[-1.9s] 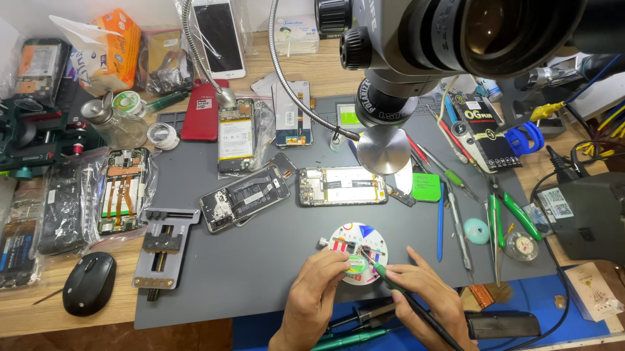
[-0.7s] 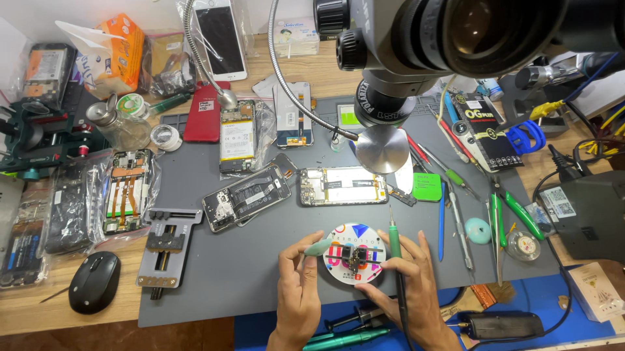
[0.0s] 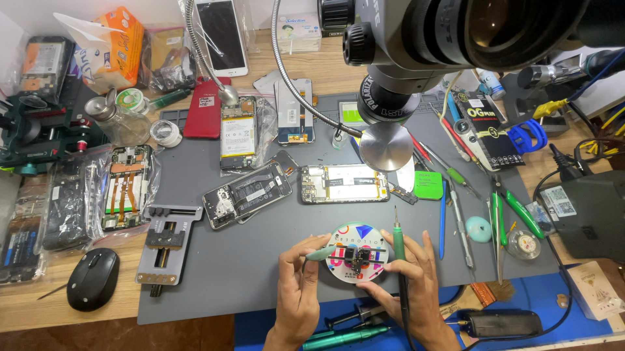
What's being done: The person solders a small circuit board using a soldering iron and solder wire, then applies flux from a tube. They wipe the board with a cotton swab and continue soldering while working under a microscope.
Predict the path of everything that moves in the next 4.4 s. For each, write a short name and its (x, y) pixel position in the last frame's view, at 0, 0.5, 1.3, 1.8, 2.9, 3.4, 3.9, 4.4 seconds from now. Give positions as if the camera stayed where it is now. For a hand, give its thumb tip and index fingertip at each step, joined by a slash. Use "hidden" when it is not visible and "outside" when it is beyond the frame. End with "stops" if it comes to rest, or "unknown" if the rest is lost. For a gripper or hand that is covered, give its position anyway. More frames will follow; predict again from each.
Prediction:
green-handled soldering iron: (400, 259) (401, 258) (401, 256) (414, 257) (403, 284) (399, 281) stops
small green solder wire spool: (319, 253) (324, 258) (335, 256) (350, 264) (355, 264) stops
left hand: (312, 262)/(317, 253) (314, 265)/(319, 257) (326, 263)/(331, 253) (336, 270)/(343, 266) stops
right hand: (358, 283)/(390, 269) (358, 284)/(390, 267) (352, 288)/(390, 261) (391, 281)/(401, 251) (404, 287)/(398, 271) (399, 285)/(392, 269) stops

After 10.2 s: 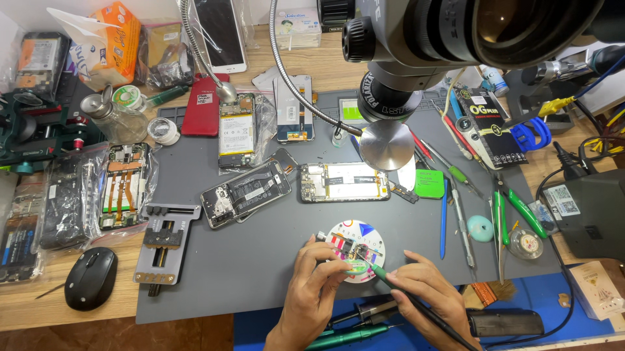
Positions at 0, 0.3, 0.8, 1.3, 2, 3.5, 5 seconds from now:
green-handled soldering iron: (394, 285) (413, 268) (394, 256) (397, 261) (409, 277) (413, 278) outside
small green solder wire spool: (354, 266) (325, 254) (315, 252) (319, 255) (339, 229) (339, 231) (282, 219)
left hand: (341, 271)/(347, 266) (313, 263)/(318, 255) (304, 260)/(309, 251) (306, 263)/(312, 256) (328, 238)/(335, 232) (331, 239)/(336, 231) (290, 232)/(293, 224)
right hand: (397, 292)/(390, 276) (406, 296)/(394, 265) (348, 286)/(378, 258) (347, 287)/(383, 267) (362, 293)/(394, 275) (357, 290)/(399, 279) outside

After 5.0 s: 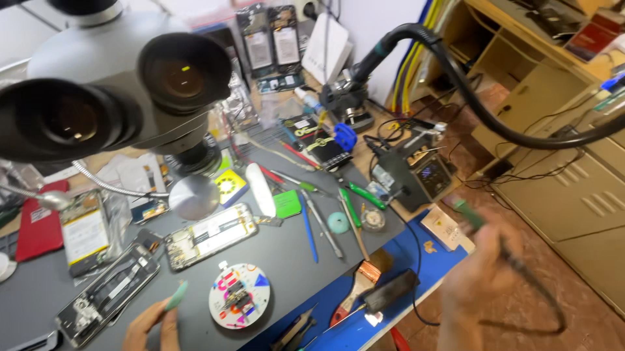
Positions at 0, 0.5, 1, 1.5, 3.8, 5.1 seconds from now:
green-handled soldering iron: (488, 234) (473, 149) (460, 142) hidden hidden hidden
small green solder wire spool: (177, 295) (163, 305) (164, 313) stops
left hand: (170, 307)/(170, 298) (157, 319)/(156, 309) (150, 338)/(150, 318) (149, 336)/(135, 319) (117, 147)/(127, 149) (179, 284)/(173, 260)
right hand: (487, 226)/(470, 222) (469, 141)/(474, 139) (460, 138)/(460, 136) (394, 233)/(394, 227) unknown

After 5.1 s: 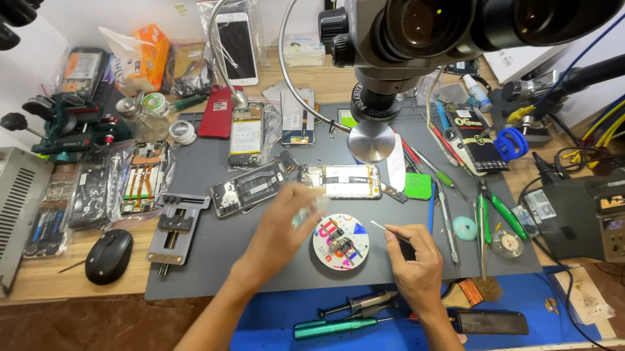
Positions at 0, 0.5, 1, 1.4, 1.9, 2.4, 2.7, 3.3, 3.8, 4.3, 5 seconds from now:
cotton swab: (387, 229) (375, 241) (361, 242) (352, 249) (356, 244) (352, 247) (351, 246) (351, 245) (350, 247) (356, 250) (367, 248)
small clear dropper bottle: (307, 214) (316, 246) (326, 246) (323, 248) (325, 244) (312, 238) (306, 240) (305, 241) (305, 241) (311, 241) (325, 243)
left hand: (320, 211)/(325, 190) (316, 254)/(322, 236) (320, 252)/(328, 235) (315, 253)/(323, 236) (313, 253)/(328, 236) (316, 247)/(315, 226) (315, 245)/(313, 227) (315, 246)/(313, 228) (315, 246)/(313, 229) (319, 249)/(317, 230) (322, 247)/(331, 232)
right hand: (389, 236)/(387, 229) (378, 247)/(375, 239) (368, 250)/(366, 243) (360, 254)/(357, 246) (363, 250)/(361, 245) (358, 252)/(357, 247) (358, 251)/(357, 247) (358, 253)/(357, 248) (356, 252)/(354, 246) (363, 252)/(362, 251) (371, 251)/(370, 249)

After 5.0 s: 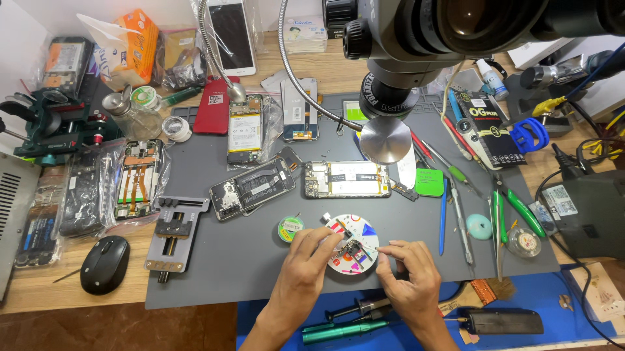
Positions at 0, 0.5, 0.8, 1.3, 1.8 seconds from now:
cotton swab: (377, 250) (363, 251) (381, 255) (391, 230) (387, 224)
small clear dropper bottle: (333, 246) (323, 231) (325, 226) (323, 241) (320, 247)
left hand: (330, 251)/(339, 235) (327, 239)/(326, 221) (330, 231)/(328, 215) (330, 244)/(327, 229) (326, 252)/(324, 233)
right hand: (382, 253)/(381, 251) (365, 258)/(368, 256) (387, 266)/(382, 259) (361, 281)/(380, 236) (364, 276)/(373, 230)

